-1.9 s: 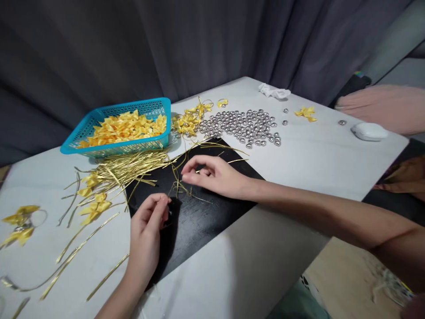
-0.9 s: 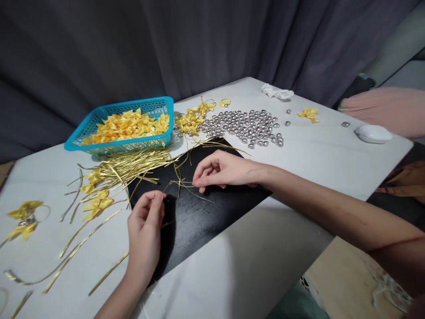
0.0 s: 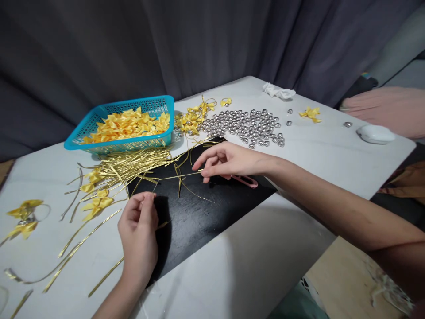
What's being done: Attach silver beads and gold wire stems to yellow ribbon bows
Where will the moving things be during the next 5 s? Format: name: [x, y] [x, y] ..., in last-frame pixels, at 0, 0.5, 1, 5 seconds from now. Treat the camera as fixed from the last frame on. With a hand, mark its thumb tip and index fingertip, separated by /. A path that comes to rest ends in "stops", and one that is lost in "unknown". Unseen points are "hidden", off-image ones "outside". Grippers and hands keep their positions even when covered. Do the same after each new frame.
gold wire stem: [177, 177] [178, 178] [188, 174] [164, 192]
right hand: [201, 175]/[195, 173] [214, 169]/[214, 170] [226, 157]/[228, 158] [141, 216]/[129, 200]

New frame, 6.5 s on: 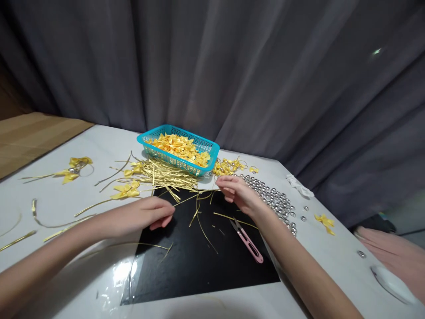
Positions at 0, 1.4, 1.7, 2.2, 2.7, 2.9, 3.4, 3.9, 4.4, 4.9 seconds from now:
yellow ribbon bow: hidden hidden [188, 205] [197, 234] [195, 237] [198, 244] [195, 248] [194, 242] [198, 247] [199, 249]
gold wire stem: [191, 198] [168, 206] [169, 205] stops
left hand: [176, 213]/[161, 231] [160, 207]/[151, 213] [184, 203]/[181, 187] [196, 228]/[194, 222] [197, 230]/[197, 227] [200, 238]/[198, 239] [190, 240]/[189, 250] [188, 236]/[182, 246] [189, 244]/[187, 254] [191, 243]/[188, 254]
right hand: [214, 183]/[217, 186] [183, 144]/[184, 146] [182, 209]/[192, 209] [203, 233]/[199, 234] [198, 238]/[200, 241] [201, 237]/[203, 241] [200, 244]/[200, 248] [205, 237]/[206, 245] [207, 244]/[210, 251] [203, 244]/[206, 253]

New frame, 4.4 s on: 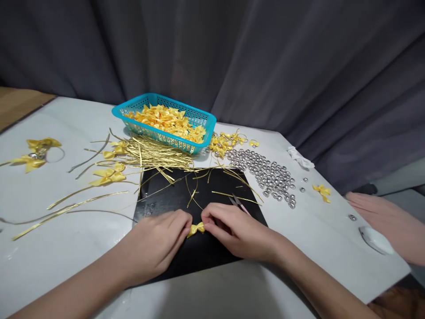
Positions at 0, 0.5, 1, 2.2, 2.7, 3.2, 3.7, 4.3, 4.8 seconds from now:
yellow ribbon bow: [197, 229] [197, 231] [197, 225] [197, 214] [195, 216] [193, 217] [190, 216] [186, 221] [182, 223]
left hand: [186, 226]/[186, 235] [188, 226]/[187, 236] [185, 223]/[184, 234] [184, 220]/[187, 225] [182, 214]/[183, 222] [190, 215]/[183, 227] [188, 215]/[183, 213] [192, 225]/[191, 218] [192, 231]/[190, 212]
right hand: [206, 225]/[210, 232] [202, 225]/[205, 233] [205, 220]/[208, 227] [184, 227]/[194, 235] [182, 228]/[197, 231] [195, 211]/[195, 209] [193, 217]/[199, 220] [187, 229]/[197, 229] [192, 225]/[186, 224]

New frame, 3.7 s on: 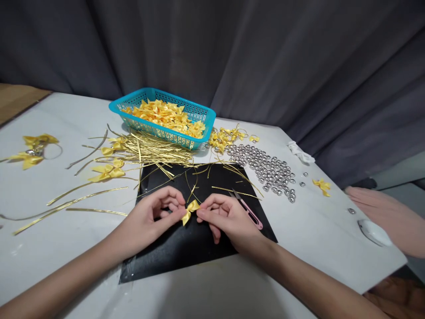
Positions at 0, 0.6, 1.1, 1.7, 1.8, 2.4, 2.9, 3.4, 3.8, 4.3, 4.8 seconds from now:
yellow ribbon bow: [191, 211] [186, 216] [182, 217] [190, 211] [191, 207] [194, 212] [220, 255] [233, 308] [227, 300] [222, 288] [218, 276]
left hand: [189, 209]/[184, 207] [192, 219]/[191, 213] [193, 225]/[190, 206] [191, 209]/[187, 207] [191, 206]/[184, 200] [189, 207]/[182, 205] [197, 257]/[214, 263] outside outside/[210, 316] [208, 318]/[213, 308] [211, 310]/[209, 293]
right hand: [193, 211]/[200, 214] [187, 223]/[197, 223] [193, 219]/[187, 218] [195, 206]/[201, 206] [195, 204]/[206, 208] [188, 221]/[197, 226] [208, 192]/[210, 199] [191, 220]/[186, 221] [191, 223]/[186, 222] [216, 199]/[212, 200] [215, 203]/[209, 202]

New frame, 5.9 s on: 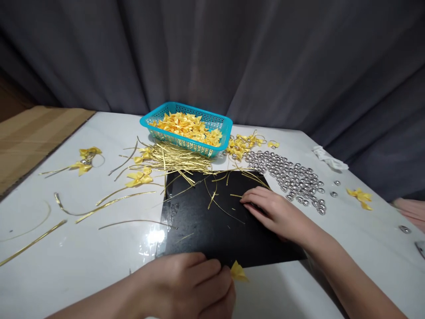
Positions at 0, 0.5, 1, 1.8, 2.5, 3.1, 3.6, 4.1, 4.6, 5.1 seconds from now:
yellow ribbon bow: [238, 272] [236, 267] [221, 235] [200, 213] [203, 227] [207, 207] [199, 206] [194, 199] [201, 198] [203, 206]
gold wire stem: [189, 186] [189, 186] [185, 189] [212, 198] [223, 232] [215, 193] [214, 196] [213, 198] [211, 201] [212, 202]
left hand: [228, 294]/[231, 289] [227, 285]/[226, 283] [205, 233]/[217, 243] [197, 210]/[204, 192] [206, 217]/[205, 225] [200, 205]/[197, 205] [205, 205]/[199, 206] [202, 199]/[203, 201] [203, 203]/[199, 198] [206, 205]/[199, 206]
right hand: [248, 203]/[241, 206] [205, 188]/[203, 186] [197, 181]/[196, 185] [210, 205]/[203, 199] [218, 224]/[212, 228] [215, 187]/[216, 188] [200, 203]/[202, 201] [205, 203]/[194, 204] [213, 188]/[210, 186] [205, 195]/[208, 196]

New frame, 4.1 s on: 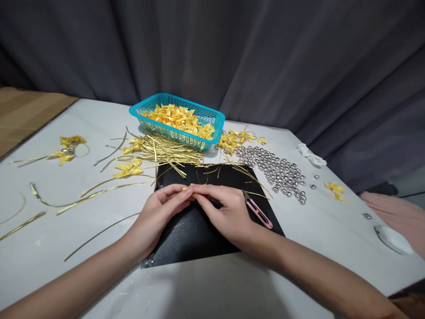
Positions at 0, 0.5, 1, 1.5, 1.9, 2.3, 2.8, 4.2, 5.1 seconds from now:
yellow ribbon bow: [186, 189] [193, 188] [195, 195] [193, 190] [194, 187] [194, 190] [194, 191] [194, 190] [190, 191]
gold wire stem: [204, 188] [203, 190] [204, 191] [205, 192] [203, 193] [201, 200] [199, 202] stops
left hand: [193, 189]/[194, 191] [195, 192]/[190, 188] [198, 194]/[191, 196] [191, 186]/[189, 181] [192, 187]/[189, 183] [196, 190]/[188, 190] [197, 191]/[188, 195] [195, 190]/[187, 193] [189, 209]/[196, 206]
right hand: [196, 193]/[186, 193] [205, 178]/[201, 177] [196, 184]/[200, 186] [209, 184]/[195, 180] [208, 189]/[202, 188] [211, 192]/[203, 194] [210, 192]/[203, 196] [210, 193]/[203, 198] [207, 204]/[196, 206]

